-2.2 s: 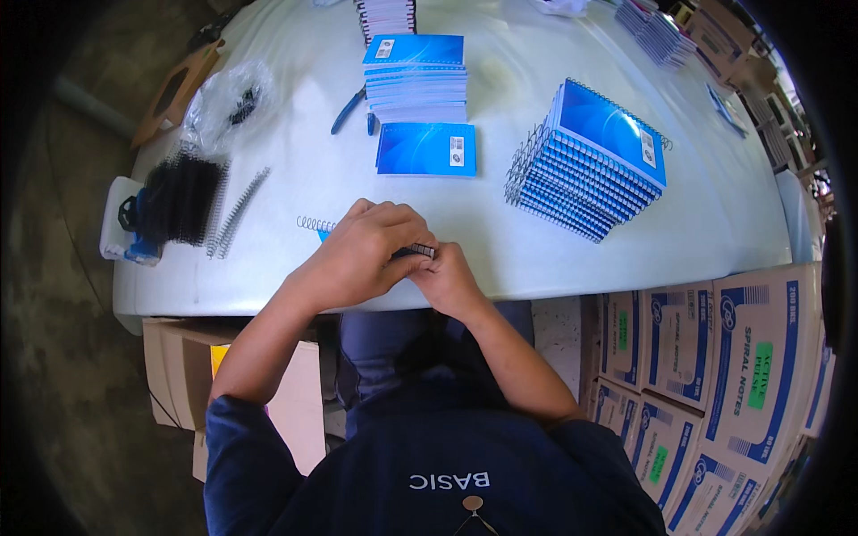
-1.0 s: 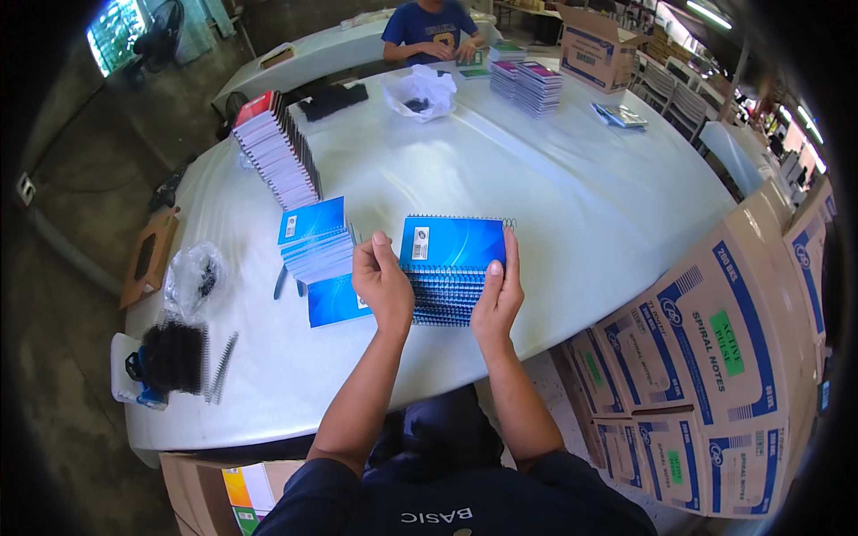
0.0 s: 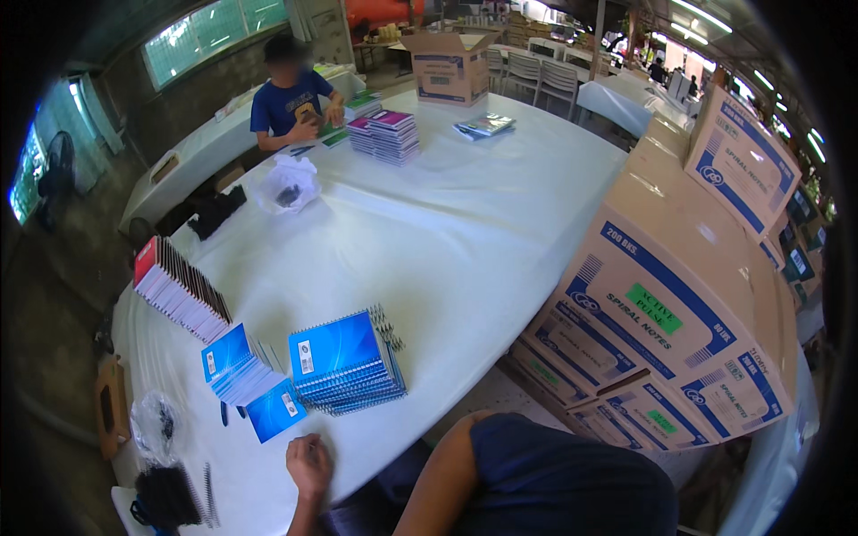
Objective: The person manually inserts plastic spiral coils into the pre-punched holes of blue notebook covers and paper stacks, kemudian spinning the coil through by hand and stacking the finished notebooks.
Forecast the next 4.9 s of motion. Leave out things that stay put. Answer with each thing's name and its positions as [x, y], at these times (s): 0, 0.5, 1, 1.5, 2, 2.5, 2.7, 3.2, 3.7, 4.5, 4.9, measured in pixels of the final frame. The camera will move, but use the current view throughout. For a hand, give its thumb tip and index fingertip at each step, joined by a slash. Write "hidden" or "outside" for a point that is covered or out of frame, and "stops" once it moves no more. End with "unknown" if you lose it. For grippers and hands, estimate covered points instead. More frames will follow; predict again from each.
blue notebook: [276, 410] [276, 410] [276, 409] [282, 446] [321, 470] [312, 468] [317, 455] [317, 456] [316, 458] [315, 458] [314, 451]
black spiral coil: [210, 493] [210, 493] [210, 493] [210, 493] [210, 493] [203, 485] [229, 483] [257, 482] [244, 490] [263, 510] [264, 491]
left hand: [317, 445]/[317, 439] [330, 442]/[330, 437] [306, 432]/[296, 416] [272, 467]/[265, 457] [307, 485]/[298, 471] [202, 480]/[200, 481] [227, 479]/[235, 476] [273, 470]/[280, 476] [282, 470]/[276, 465] [270, 466]/[285, 480] [246, 464]/[248, 457]
right hand: outside outside outside [332, 469]/[320, 453] [327, 473]/[312, 466] [323, 466]/[310, 460] [327, 456]/[314, 447] [328, 455]/[314, 447] [327, 459]/[315, 450] [327, 456]/[314, 449] [326, 450]/[315, 440]

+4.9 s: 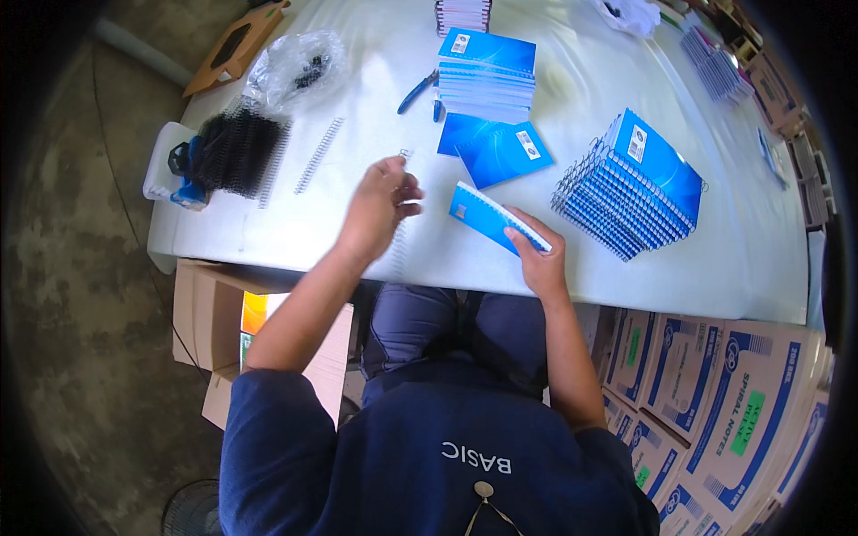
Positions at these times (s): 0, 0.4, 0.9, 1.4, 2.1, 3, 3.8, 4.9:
blue notebook: [497, 220] [529, 222] [528, 227] [520, 229] [519, 239] [479, 269] [470, 285] [473, 261]
black spiral coil: [401, 214] [496, 265] [429, 200] [435, 205] [448, 193] [411, 208] [413, 246] [441, 231]
left hand: [401, 168]/[406, 162] [445, 259]/[469, 247] [433, 195]/[449, 191] [462, 198]/[452, 204] [462, 217]/[478, 185] [454, 294]/[427, 225] [468, 298]/[426, 204] [457, 340]/[461, 262]
right hand: [509, 230]/[506, 210] [537, 233]/[538, 215] [530, 239]/[529, 219] [526, 239]/[523, 218] [523, 246]/[518, 225] [487, 276]/[476, 258] [472, 280]/[470, 252] [466, 274]/[460, 245]

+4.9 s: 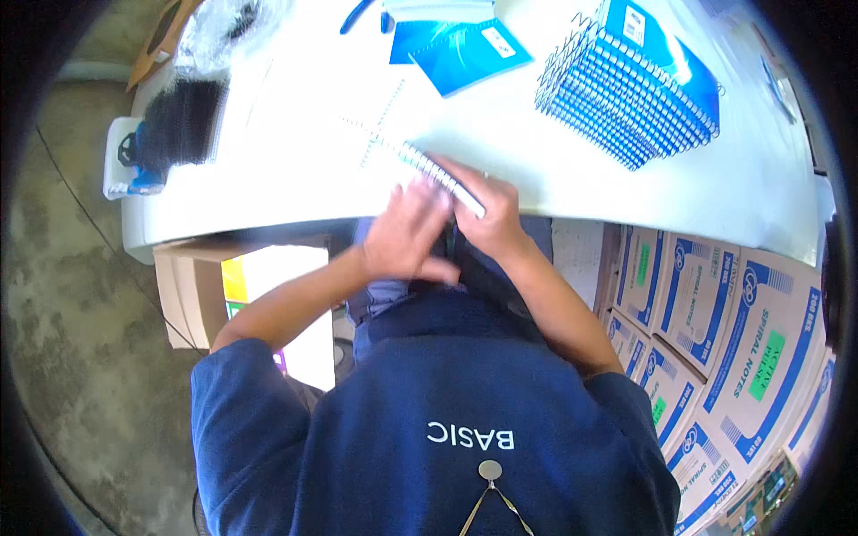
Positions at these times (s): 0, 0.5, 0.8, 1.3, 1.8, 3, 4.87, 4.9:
blue notebook: [442, 181] [446, 194] [419, 161] [414, 161] [624, 107] [670, 51] stops
black spiral coil: [399, 150] [383, 154] [403, 150] [394, 153] [624, 58] [677, 31] stops
left hand: [443, 276]/[434, 185] [479, 224]/[465, 143] [454, 189]/[470, 160] [460, 177]/[471, 157] [584, 99]/outside [433, 98]/[423, 71] [210, 112]/[175, 113] [216, 113]/[182, 111]
right hand: [441, 197]/[426, 164] [435, 202]/[427, 164] [438, 178]/[436, 160] [434, 176]/[429, 159] [645, 154]/[663, 102] outside [479, 355]/[460, 353] [478, 355]/[460, 354]

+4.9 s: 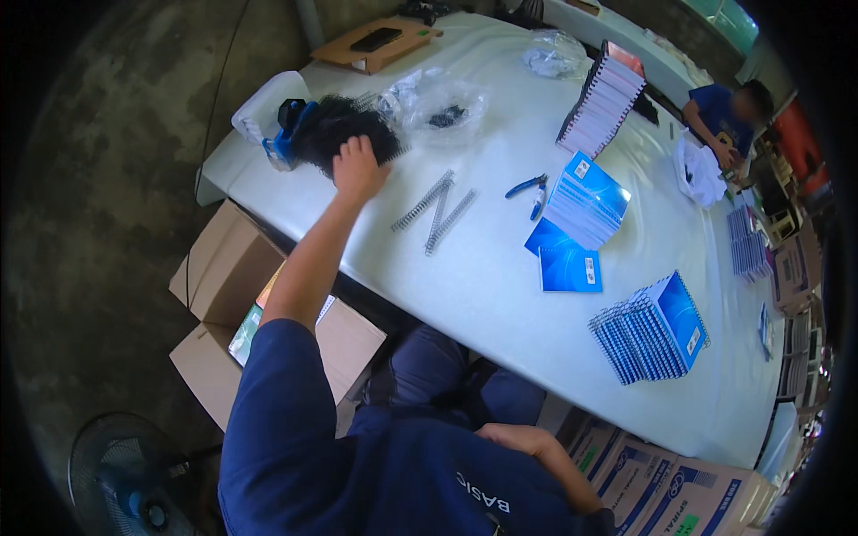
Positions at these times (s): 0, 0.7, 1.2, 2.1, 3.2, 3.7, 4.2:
blue notebook: [571, 269] [571, 269] [571, 269] [571, 269] [567, 254] [537, 324] [535, 339]
bunch of black spiral coils: [373, 145] [400, 178] [433, 210] [480, 173] [504, 218] stops
left hand: [381, 164]/[362, 136] [420, 197]/[382, 165] [423, 187]/[397, 170] [460, 214]/[462, 159] [557, 277]/[569, 258] [507, 316]/[512, 281] [465, 211]/[451, 194]
right hand: [478, 463]/[459, 459] [470, 437]/[468, 429] [495, 263]/[503, 262] [459, 204]/[479, 164] [503, 379]/[496, 367] [543, 340]/[544, 324] [537, 348]/[542, 324]

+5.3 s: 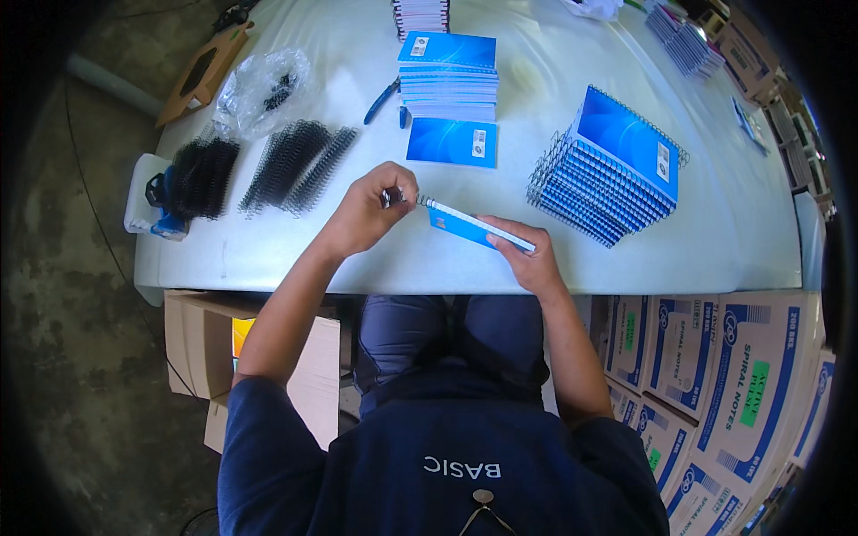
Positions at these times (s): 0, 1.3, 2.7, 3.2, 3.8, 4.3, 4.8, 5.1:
blue notebook: [477, 226] [424, 283] [420, 246] [415, 241] [478, 250] [637, 142] stops
blue notebook: [452, 142] [452, 142] [452, 142] [452, 142] [452, 142] [452, 142] [448, 139] [475, 239]
black spiral coil: [399, 197] [353, 253] [414, 237] [407, 233] [462, 235] [646, 120] stops
left hand: [423, 196]/[417, 196] [404, 285]/[340, 209] [457, 332]/[457, 270] [452, 265]/[466, 248] [520, 253]/[527, 236] [600, 137]/[584, 102] [487, 133]/[475, 105] [466, 261]/[463, 226]
right hand: [490, 239]/[481, 218] [449, 279]/[430, 259] [432, 275]/[426, 242] [431, 260]/[429, 239] [490, 256]/[490, 225] [679, 200]/[684, 163] [628, 266]/[663, 229] [461, 304]/[469, 258]

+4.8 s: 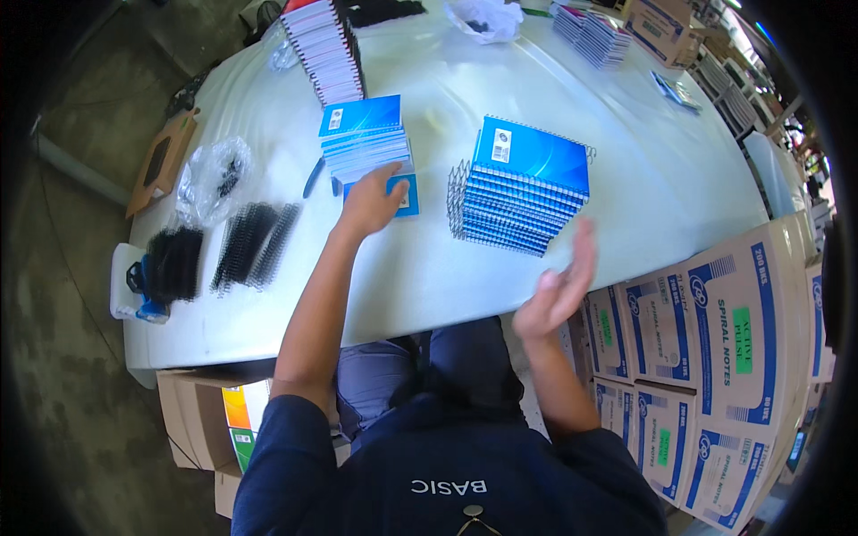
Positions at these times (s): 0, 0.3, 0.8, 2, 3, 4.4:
blue notebook: [382, 197] [420, 281] [409, 282] [413, 266] [406, 272] [398, 321]
black spiral coil: hidden hidden hidden hidden [338, 255] [352, 301]
left hand: [409, 185]/[397, 161] [412, 303]/[405, 273] [354, 289]/[358, 257] [284, 226]/[283, 220] [355, 257]/[349, 248] [398, 375]/[360, 311]
right hand: [545, 270]/[574, 226] [418, 342]/[414, 300] [440, 279]/[435, 270] [425, 274]/[414, 256] [421, 279]/[409, 262] [406, 322]/[384, 303]

